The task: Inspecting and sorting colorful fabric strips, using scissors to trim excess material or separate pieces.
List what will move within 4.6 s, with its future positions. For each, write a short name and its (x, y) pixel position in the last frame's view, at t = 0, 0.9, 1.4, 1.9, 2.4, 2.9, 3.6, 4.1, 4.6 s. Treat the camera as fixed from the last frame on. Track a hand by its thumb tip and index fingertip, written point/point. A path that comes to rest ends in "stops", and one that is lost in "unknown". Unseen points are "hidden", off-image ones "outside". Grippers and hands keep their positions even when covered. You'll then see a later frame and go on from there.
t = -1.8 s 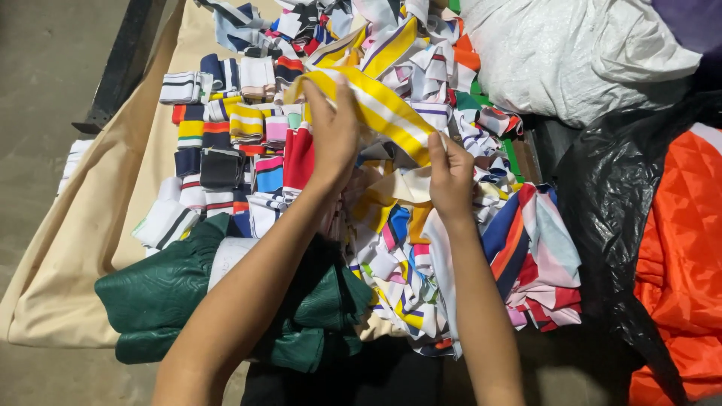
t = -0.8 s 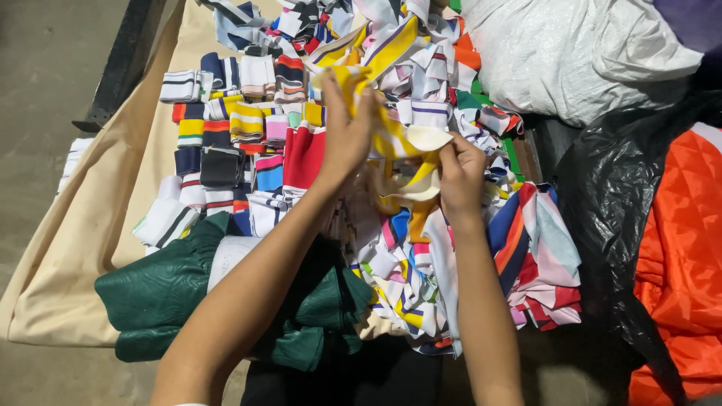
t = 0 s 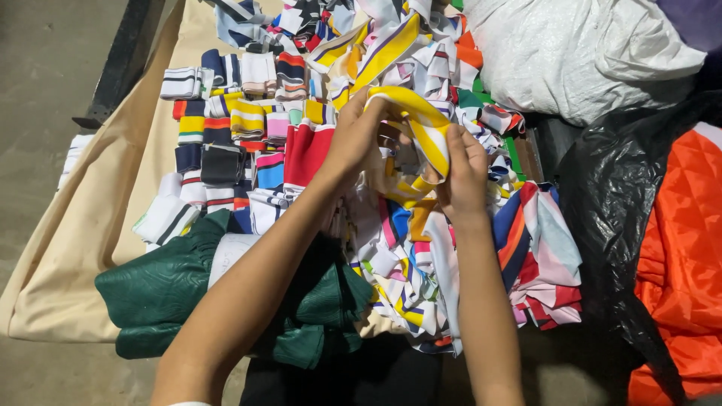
yellow and white striped fabric strip: (420, 122) (460, 179) (451, 160) (417, 137) (398, 136) (406, 136) (406, 141) (404, 139) (401, 135)
left hand: (393, 100)/(398, 98) (430, 133)/(431, 116) (436, 163)/(444, 143) (384, 127)/(397, 98) (396, 142)/(395, 103) (394, 137)/(397, 113) (397, 140)/(395, 115) (395, 133)/(390, 109) (394, 130)/(385, 108)
right hand: (454, 127)/(437, 133) (486, 138)/(470, 93) (490, 119)/(466, 101) (439, 135)/(456, 117) (402, 166)/(402, 127) (414, 147)/(406, 137) (411, 157)/(409, 145) (408, 154)/(406, 140) (403, 155)/(400, 143)

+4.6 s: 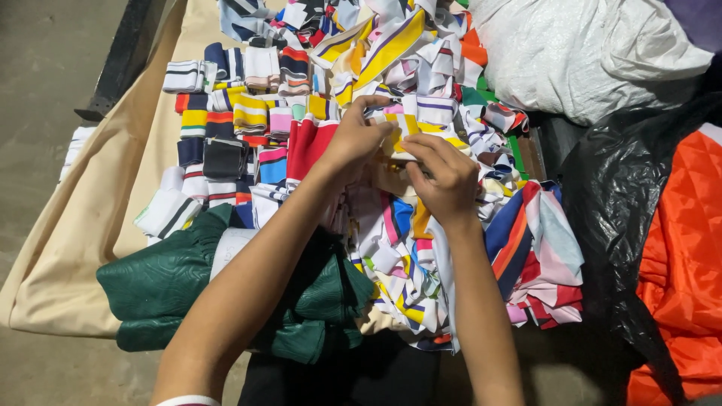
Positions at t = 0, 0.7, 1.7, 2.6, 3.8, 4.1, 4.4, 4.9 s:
yellow and white striped fabric strip: (404, 133) (411, 135) (423, 130) (420, 148) stops
left hand: (398, 128)/(388, 106) (401, 119)/(386, 104) (416, 118)/(420, 112) (435, 130)/(437, 119) (429, 125)/(424, 120) (429, 122)/(427, 112) (428, 119)/(430, 112) (431, 130)/(428, 118)
right hand: (406, 154)/(403, 142) (411, 153)/(410, 146) (431, 138)/(435, 130) (444, 132)/(440, 130) (438, 132)/(437, 126) (434, 134)/(440, 126) (431, 135)/(442, 127) (435, 132)/(448, 127)

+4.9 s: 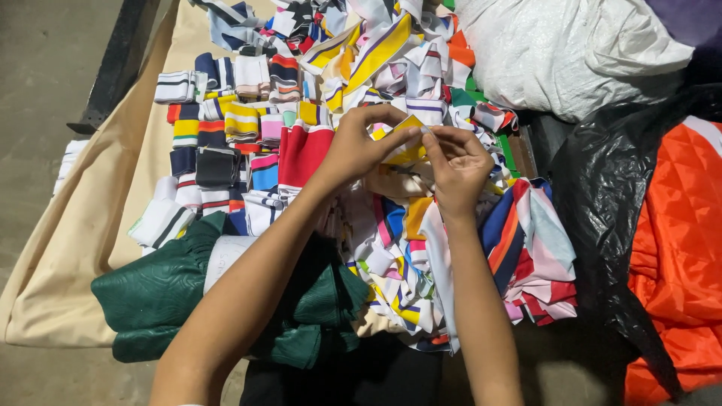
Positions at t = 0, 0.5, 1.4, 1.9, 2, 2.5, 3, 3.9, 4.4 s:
yellow and white striped fabric strip: (406, 144) (410, 128) (383, 118) (370, 131) (373, 136) (408, 150) (405, 148) (378, 131) (355, 108)
left hand: (419, 130)/(416, 119) (410, 107)/(407, 97) (350, 68)/(349, 66) (287, 55)/(287, 56) (283, 57)/(281, 54) (407, 100)/(401, 94) (411, 110)/(407, 108) (330, 61)/(328, 67) (247, 67)/(249, 67)
right hand: (424, 133)/(436, 127) (393, 157)/(403, 146) (409, 158)/(415, 173) (462, 151)/(405, 168) (462, 174)/(412, 172) (428, 151)/(407, 142) (422, 165)/(404, 133) (432, 158)/(415, 177) (458, 124)/(470, 125)

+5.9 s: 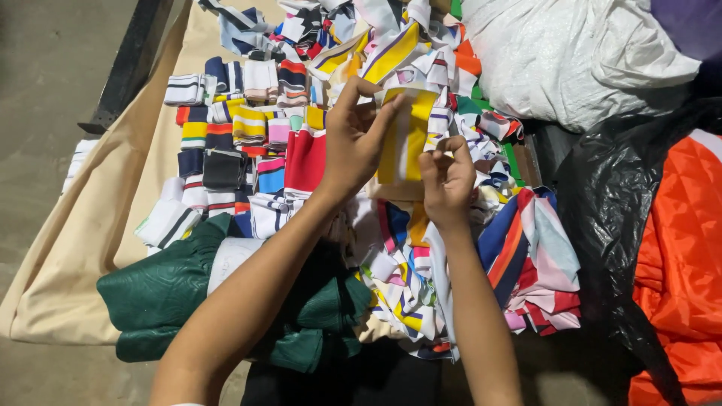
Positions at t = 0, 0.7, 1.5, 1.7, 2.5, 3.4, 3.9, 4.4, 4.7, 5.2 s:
yellow and white striped fabric strip: (404, 138) (368, 120) (336, 120) (366, 144) (389, 141) (408, 124) (408, 149) (408, 156) (423, 157) (434, 166)
left hand: (396, 102)/(385, 101) (332, 63)/(324, 78) (269, 52)/(269, 65) (298, 53)/(303, 62) (367, 70)/(381, 91) (339, 63)/(347, 99) (341, 84)/(324, 76) (365, 93)/(364, 79) (397, 124)/(391, 65) (425, 169)/(418, 163)
right hand: (428, 156)/(434, 152) (394, 175)/(393, 180) (383, 187)/(391, 203) (428, 148)/(429, 171) (426, 158)/(412, 173) (473, 129)/(466, 136) (509, 134)/(515, 126) (472, 142)/(482, 127) (468, 143)/(473, 132) (470, 152)/(483, 147)

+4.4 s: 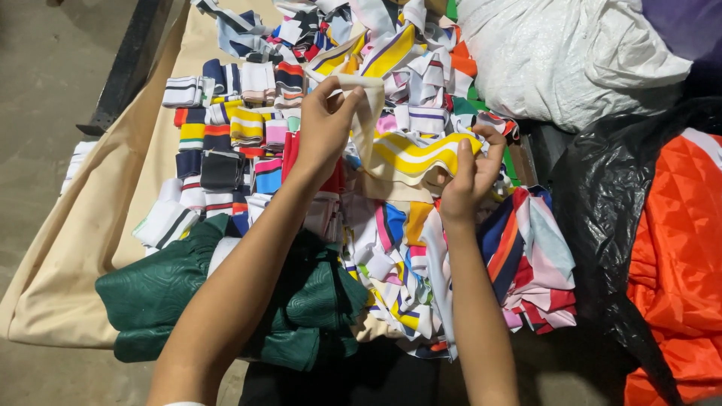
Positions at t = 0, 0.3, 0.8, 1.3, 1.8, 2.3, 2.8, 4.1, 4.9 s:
yellow and white striped fabric strip: (404, 156) (418, 156) (430, 165) (447, 166) (449, 158) (408, 157) (408, 155) (395, 149) (395, 168)
left hand: (360, 93)/(360, 79) (392, 123)/(386, 66) (420, 168)/(414, 162) (408, 170)/(401, 171) (386, 163)/(389, 147) (400, 145)/(391, 132) (359, 165)/(367, 152) (359, 149)/(364, 137) (417, 143)/(416, 138)
right hand: (466, 141)/(476, 126) (462, 142)/(467, 131) (464, 150)/(478, 146) (532, 135)/(540, 137) (535, 148)/(553, 139) (417, 148)/(419, 162) (438, 143)/(446, 158) (404, 147)/(410, 122) (404, 154)/(411, 130)

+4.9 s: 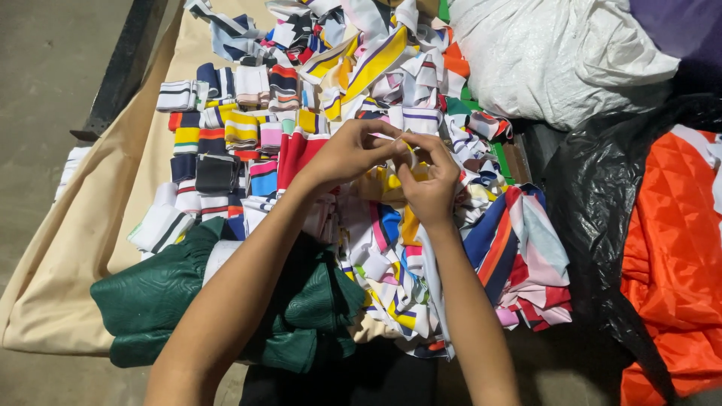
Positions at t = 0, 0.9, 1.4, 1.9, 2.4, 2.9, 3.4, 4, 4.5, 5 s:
yellow and white striped fabric strip: (390, 171) (396, 169) (397, 168) (407, 163) (417, 164) (372, 125) (334, 127) (407, 155) (379, 135) (378, 124)
left hand: (412, 146)/(411, 141) (404, 151)/(411, 135) (408, 145)/(415, 134) (427, 171)/(429, 161) (418, 162)/(425, 171) (350, 86)/(368, 92) (270, 68)/(296, 62) (409, 163)/(397, 147) (354, 83)/(355, 100) (334, 70)/(337, 88)
right hand: (399, 157)/(405, 134) (408, 148)/(422, 130) (414, 141)/(416, 134) (424, 147)/(428, 152) (442, 146)/(440, 155) (394, 153)/(398, 170) (374, 181)/(382, 171) (410, 156)/(419, 152) (411, 142)/(408, 163) (420, 146)/(440, 125)

